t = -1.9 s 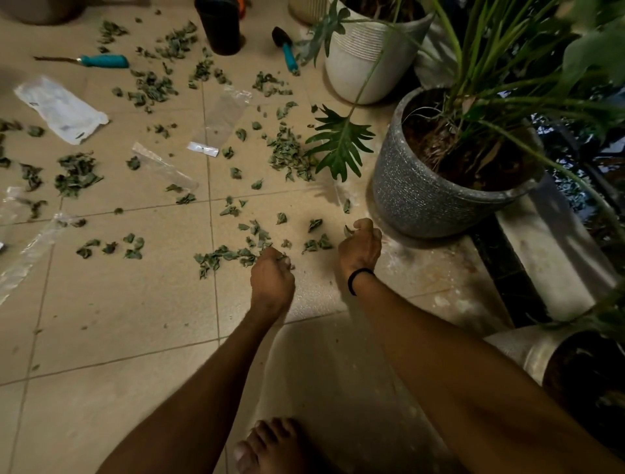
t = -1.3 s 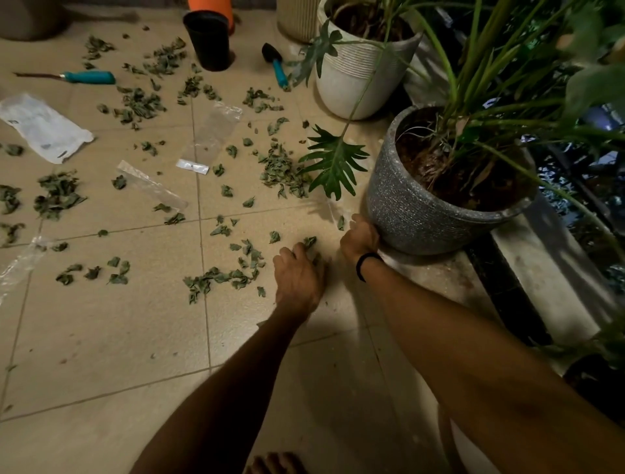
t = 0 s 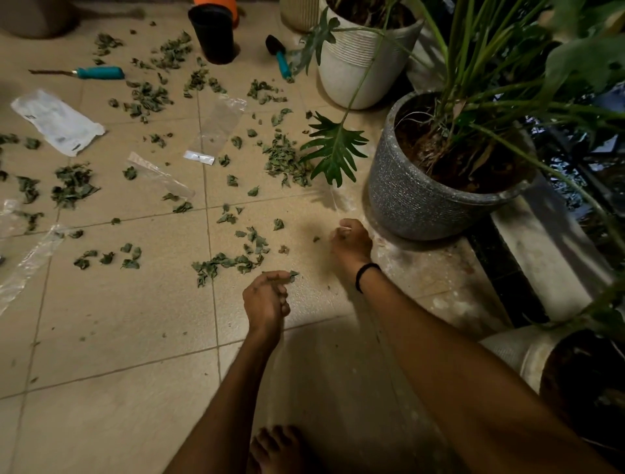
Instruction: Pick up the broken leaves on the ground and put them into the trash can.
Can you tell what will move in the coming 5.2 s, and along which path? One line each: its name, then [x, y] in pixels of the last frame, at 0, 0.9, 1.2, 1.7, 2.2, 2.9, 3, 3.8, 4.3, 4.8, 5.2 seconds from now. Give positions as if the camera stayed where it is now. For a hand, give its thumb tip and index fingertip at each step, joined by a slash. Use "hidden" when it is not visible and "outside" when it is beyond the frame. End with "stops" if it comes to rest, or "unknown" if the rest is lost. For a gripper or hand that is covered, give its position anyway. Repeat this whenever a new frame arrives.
handful of dry green leaves: [289, 278] [268, 300] [249, 309] hidden hidden hidden hidden hidden hidden hidden [28, 374]
handful of dry green leaves: [341, 233] [316, 239] [307, 268] [300, 269] [373, 241] [309, 256] [308, 261] [306, 263] [261, 299] [259, 275] [158, 313]
left hand: [272, 291]/[286, 280] [291, 296]/[270, 292] [267, 302]/[244, 307] [255, 305]/[254, 325] [258, 291]/[260, 308] [273, 281]/[269, 285] [266, 280]/[264, 285] [231, 320]/[228, 319] [258, 324]/[249, 317] [197, 320]/[205, 323] [35, 350]/[56, 371]
right hand: [339, 233]/[336, 227] [319, 241]/[314, 244] [303, 272]/[299, 266] [302, 266]/[296, 269] [376, 243]/[371, 239] [312, 258]/[303, 257] [310, 262]/[303, 256] [305, 265]/[297, 262] [266, 299]/[255, 295] [260, 277]/[252, 276] [140, 306]/[134, 302]

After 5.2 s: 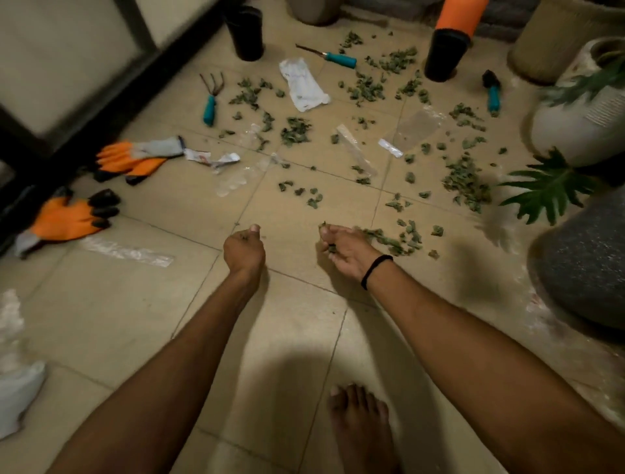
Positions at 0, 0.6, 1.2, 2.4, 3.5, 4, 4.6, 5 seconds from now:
handful of dry green leaves: [244, 237] outside hidden hidden hidden hidden hidden hidden
handful of dry green leaves: [330, 245] outside hidden hidden hidden hidden hidden hidden
bunch of broken green leaves: [377, 237] [377, 237] [377, 237] [377, 237] [377, 237] [373, 236] [368, 235] [359, 221]
bunch of broken green leaves: [410, 237] [410, 237] [410, 237] [410, 237] [410, 237] [410, 237] [400, 244] [425, 243]
left hand: [253, 225]/[259, 246] outside unknown
right hand: [321, 233]/[320, 229] outside unknown

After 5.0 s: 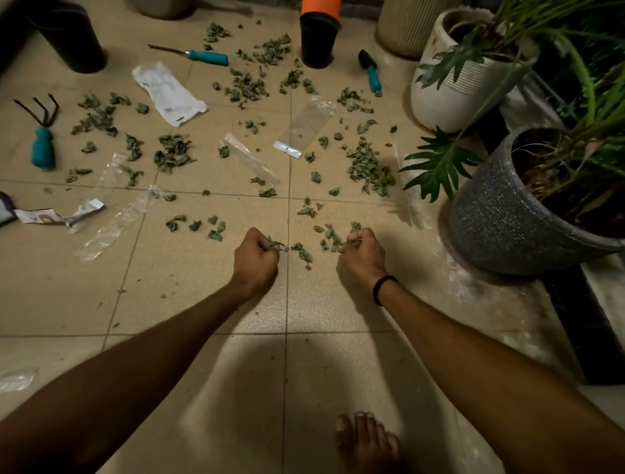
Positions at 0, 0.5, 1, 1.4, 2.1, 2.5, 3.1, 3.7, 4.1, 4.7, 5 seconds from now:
bunch of broken green leaves: [273, 245] [282, 239] [304, 256] [266, 234] [286, 227] [255, 208] [265, 199] [274, 191] [255, 188] [260, 231] [277, 245]
bunch of broken green leaves: [349, 244] [333, 239] [357, 222] [341, 225] [352, 213] [317, 209] [322, 199] [327, 183] [307, 177] [318, 207] [311, 202]
left hand: [270, 250]/[267, 249] [270, 249]/[282, 237] [315, 260]/[298, 253] [272, 231]/[270, 239] [283, 229]/[284, 232] [252, 217]/[264, 208] [262, 188]/[253, 202] [284, 191]/[264, 188] [262, 189]/[259, 196] [261, 236]/[262, 225] [285, 244]/[273, 240]
right hand: [349, 247]/[348, 241] [334, 239]/[335, 243] [352, 221]/[359, 223] [345, 219]/[343, 217] [352, 211]/[355, 210] [320, 206]/[314, 200] [324, 200]/[323, 194] [327, 177]/[331, 180] [310, 182]/[308, 178] [307, 205]/[313, 197] [309, 203]/[315, 204]

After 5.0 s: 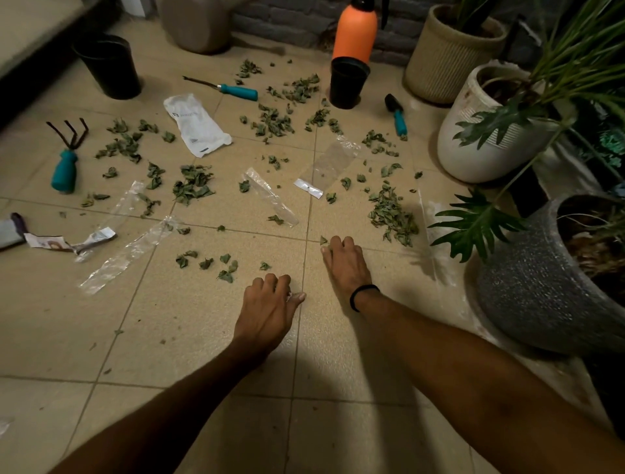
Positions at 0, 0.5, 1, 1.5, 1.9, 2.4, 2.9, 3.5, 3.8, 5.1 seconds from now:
bunch of broken green leaves: [291, 293] [296, 266] [301, 238] [284, 230] [269, 223] outside hidden hidden hidden hidden
bunch of broken green leaves: [329, 245] [348, 256] [370, 267] [390, 278] [352, 261] outside hidden hidden hidden hidden
left hand: [298, 293]/[287, 286] [299, 293]/[287, 299] [304, 235]/[300, 247] [322, 241]/[319, 240] [269, 217]/[264, 227] outside unknown
right hand: [328, 248]/[334, 248] [386, 281]/[386, 284] [362, 277]/[361, 281] [389, 255]/[386, 266] [342, 233]/[344, 245] outside unknown

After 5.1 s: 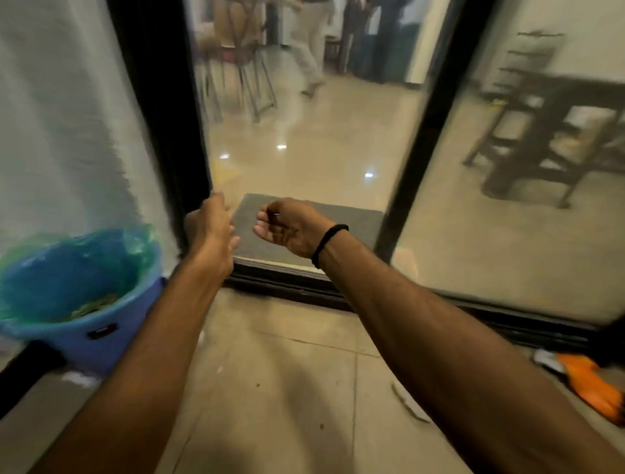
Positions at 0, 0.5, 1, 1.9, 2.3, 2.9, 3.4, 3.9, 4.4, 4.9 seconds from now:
left hand: [229, 189]/[245, 205] outside/[618, 236] outside outside outside outside outside outside outside outside
right hand: [279, 210]/[272, 212] outside outside unknown

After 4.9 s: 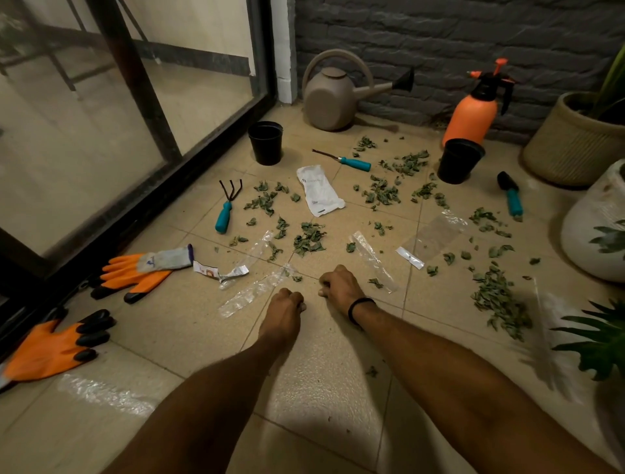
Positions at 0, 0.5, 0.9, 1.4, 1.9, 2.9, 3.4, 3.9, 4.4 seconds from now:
small bunch of curled leaves: [298, 302] [318, 298] [335, 295] [356, 291] [365, 294] [383, 368] hidden hidden hidden
small bunch of curled leaves: [325, 284] [371, 292] [334, 297] [381, 281] [390, 294] [399, 345] [395, 343] [451, 355] [480, 356]
left hand: [301, 302]/[303, 305] [300, 285]/[305, 288] [305, 284]/[314, 284] [356, 293]/[349, 288] [363, 293]/[357, 288] [385, 369]/[374, 366] [353, 326]/[347, 321] [338, 315]/[340, 323] [335, 311]/[334, 315]
right hand: [323, 290]/[324, 286] [366, 298]/[363, 294] [333, 299]/[335, 300] [379, 289]/[377, 277] [386, 292]/[386, 292] [393, 349]/[389, 344] [395, 342]/[390, 348] [451, 344]/[447, 341] [478, 356]/[472, 348]

